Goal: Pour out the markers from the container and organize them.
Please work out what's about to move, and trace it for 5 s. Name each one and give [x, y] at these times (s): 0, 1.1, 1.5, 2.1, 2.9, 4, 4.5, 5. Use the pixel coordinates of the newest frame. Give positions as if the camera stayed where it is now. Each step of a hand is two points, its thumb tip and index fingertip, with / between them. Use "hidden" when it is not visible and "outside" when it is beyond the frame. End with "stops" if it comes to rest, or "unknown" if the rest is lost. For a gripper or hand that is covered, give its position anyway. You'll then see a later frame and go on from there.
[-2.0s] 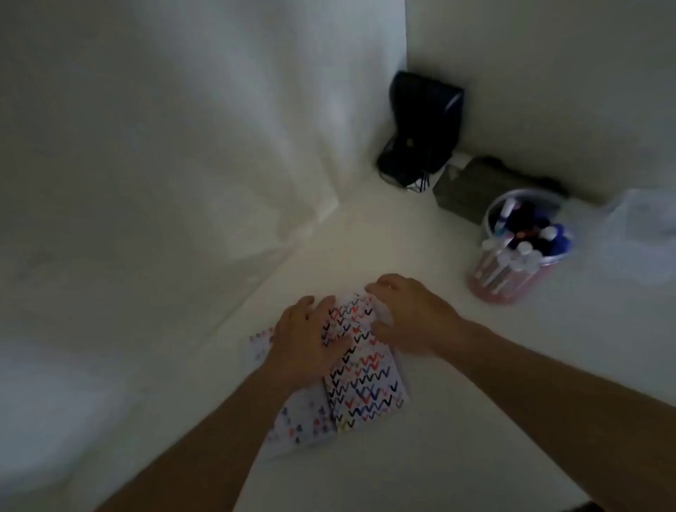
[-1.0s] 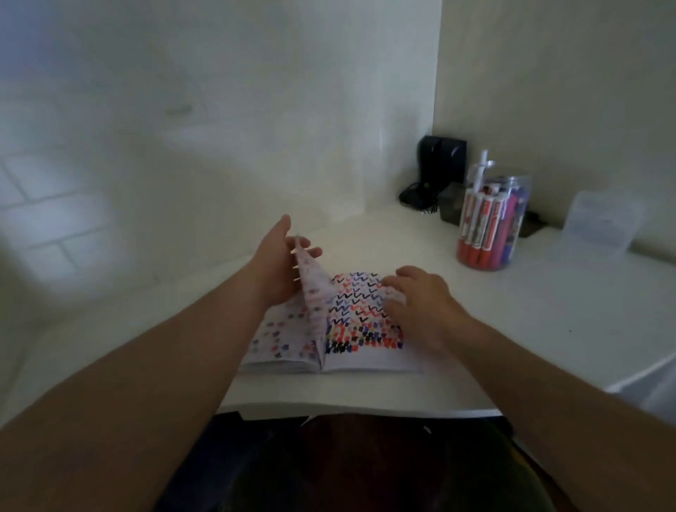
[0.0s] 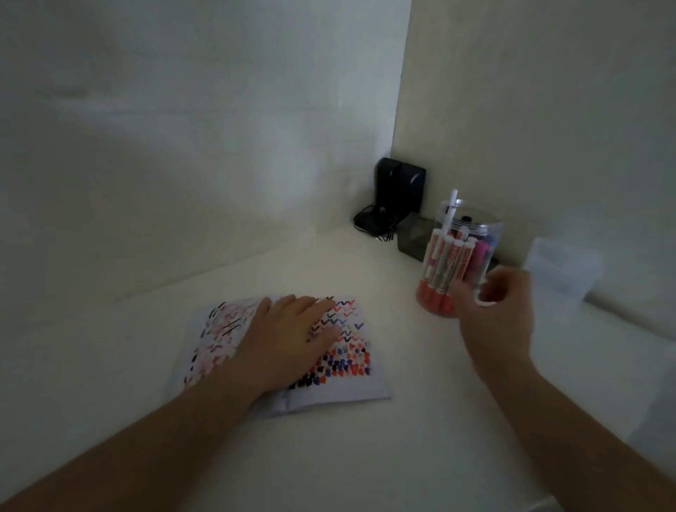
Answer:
clear plastic jar: [457, 260] [337, 293] [340, 283] [364, 283] [307, 256] [342, 265] [298, 262] [315, 250]
bunch of assorted markers: [452, 268] [333, 296] [339, 284] [361, 284] [297, 262] [338, 267] [286, 271] [301, 256]
pink marker: [477, 262] [327, 311] [338, 302] [362, 300] [295, 280] [335, 280] [287, 291] [302, 272]
left hand: [336, 325]/[332, 299] [289, 274]/[286, 286] [296, 272]/[288, 289] [228, 257]/[220, 242] [244, 258]/[257, 266] [221, 249]/[223, 236] [221, 250]/[265, 254] [260, 257]/[265, 248]
right hand: [451, 286]/[481, 280] [318, 327]/[325, 254] [323, 318]/[339, 245] [346, 319]/[362, 247] [302, 293]/[271, 226] [340, 303]/[319, 230] [301, 300]/[262, 238] [311, 282]/[280, 219]

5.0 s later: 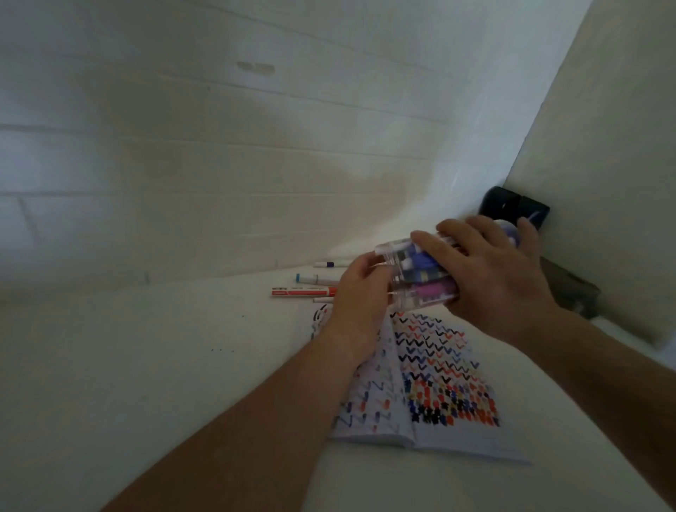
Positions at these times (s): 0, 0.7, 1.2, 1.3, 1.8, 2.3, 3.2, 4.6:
clear plastic jar: [438, 269] [450, 295] [448, 297] [446, 298] [456, 288] [477, 302] [436, 255] [441, 220]
bunch of assorted markers: [420, 272] [422, 291] [420, 292] [416, 293] [384, 276] [335, 275] [357, 254] [297, 272]
white and gold marker with blue cap: hidden hidden hidden hidden hidden hidden [362, 262] [296, 321]
pink marker: [433, 290] [438, 315] [441, 320] [435, 321] [439, 312] [466, 323] [414, 283] [420, 264]
left hand: [392, 265]/[397, 257] [416, 276]/[414, 271] [393, 272]/[393, 268] [388, 257]/[391, 269] [329, 244]/[338, 263] [303, 239]/[310, 255] [338, 239]/[331, 240] [343, 236]/[362, 238]
right hand: [439, 303]/[425, 229] [429, 332]/[430, 253] [440, 334]/[443, 257] [428, 335]/[435, 258] [435, 320]/[442, 244] [467, 335]/[468, 255] [425, 289]/[419, 209] [463, 258]/[409, 195]

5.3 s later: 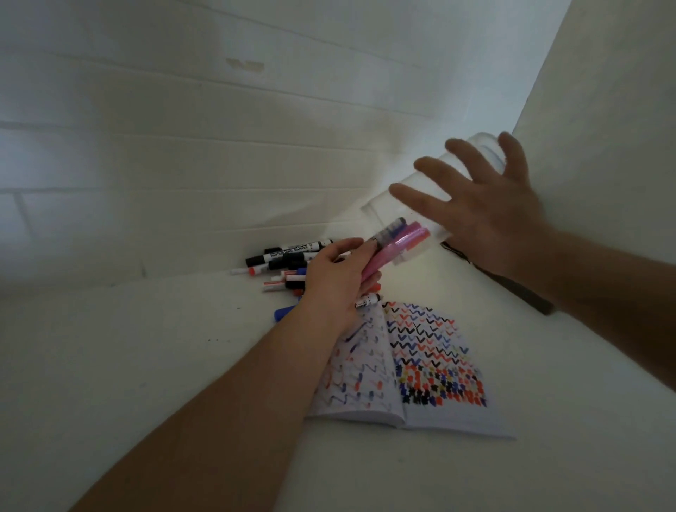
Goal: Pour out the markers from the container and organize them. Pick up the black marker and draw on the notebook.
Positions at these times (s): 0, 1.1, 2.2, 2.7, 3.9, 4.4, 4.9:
clear plastic jar: [438, 197] [611, 313] [612, 301] stops
white marker with black cap: [365, 302] [365, 302] [365, 302] [365, 302] [355, 316] [403, 310] [425, 306]
pink marker: [393, 250] [347, 299] stops
dark translucent pencil box: [512, 285] [512, 285] [512, 285] [503, 262] [525, 283] stops
left hand: [377, 244]/[366, 244] [401, 313]/[395, 294] [399, 310]/[391, 300] [398, 305]/[394, 299] [357, 314]/[352, 307] [390, 311]/[403, 297] [396, 318]/[405, 300]
right hand: [454, 228]/[405, 179] [602, 323]/[652, 289] [611, 350]/[656, 322] [533, 270]/[532, 255] [391, 322]/[392, 314] [395, 290]/[377, 288] [419, 291]/[401, 280]

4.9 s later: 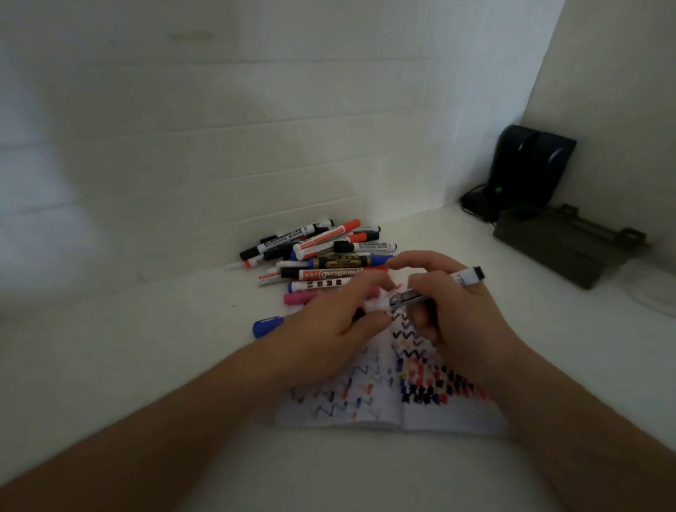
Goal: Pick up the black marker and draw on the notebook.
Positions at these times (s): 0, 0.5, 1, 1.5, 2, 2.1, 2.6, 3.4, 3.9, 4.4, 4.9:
white marker with black cap: [428, 290] [545, 353] [526, 359] [522, 367] [523, 366] [522, 367] [528, 342] [479, 336] [638, 381] hidden outside
left hand: [389, 311]/[399, 289] [429, 324]/[440, 320] [434, 347]/[447, 346] [432, 346]/[444, 345] [432, 347]/[444, 343] [432, 347]/[444, 343] [435, 348]/[443, 348] [431, 332]/[442, 322] [560, 342]/[559, 349] outside outside
right hand: [416, 277]/[393, 267] [494, 370]/[497, 363] [466, 374]/[496, 380] [467, 379]/[496, 384] [469, 378]/[498, 383] [469, 379]/[498, 383] [481, 345]/[499, 346] [510, 329]/[462, 325] [662, 375]/[603, 353] outside outside

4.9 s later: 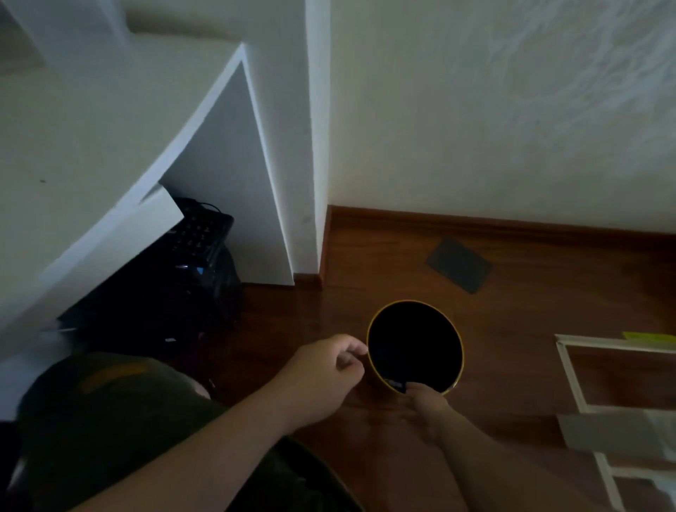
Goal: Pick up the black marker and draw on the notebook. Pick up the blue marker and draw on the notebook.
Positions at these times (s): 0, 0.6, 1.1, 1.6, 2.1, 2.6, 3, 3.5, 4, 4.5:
white marker with black cap: [397, 385] [323, 354] [323, 354] hidden hidden hidden hidden hidden hidden hidden
black trash bin with yellow rim: [415, 348] [330, 341] [94, 404] hidden hidden hidden hidden hidden hidden hidden
left hand: [362, 358]/[370, 347] [303, 355]/[312, 345] [26, 354]/[59, 314] unknown
right hand: [403, 402]/[402, 394] [305, 405]/[309, 396] [274, 338]/[265, 345] unknown

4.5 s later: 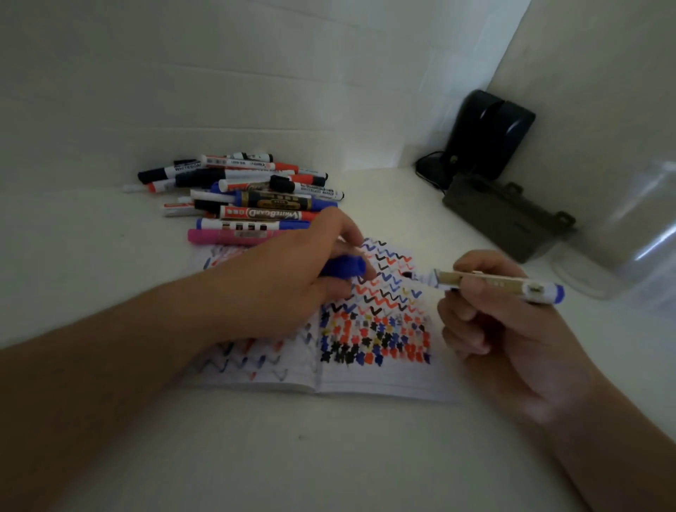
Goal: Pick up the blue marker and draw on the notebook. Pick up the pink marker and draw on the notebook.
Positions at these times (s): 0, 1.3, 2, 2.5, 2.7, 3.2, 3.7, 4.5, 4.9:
white and gold marker with blue cap: [486, 285] [436, 279] outside outside stops
pink marker: [238, 238] [238, 238] [238, 238] [238, 238] [238, 238] [270, 249] [369, 237] [402, 258] [498, 225]
left hand: [351, 284]/[361, 253] [397, 274]/[394, 287] [406, 326]/[440, 327] [398, 325]/[425, 328] [350, 264]/[365, 269] [269, 255]/[255, 239] [362, 230]/[336, 178] [379, 276]/[388, 283] [371, 297]/[372, 243]
right hand: [465, 288]/[454, 275] [448, 261]/[451, 288] outside outside [587, 220]/[570, 202] [352, 260]/[341, 255] [360, 243]/[360, 217] [374, 250]/[395, 262] [463, 220]/[486, 219]

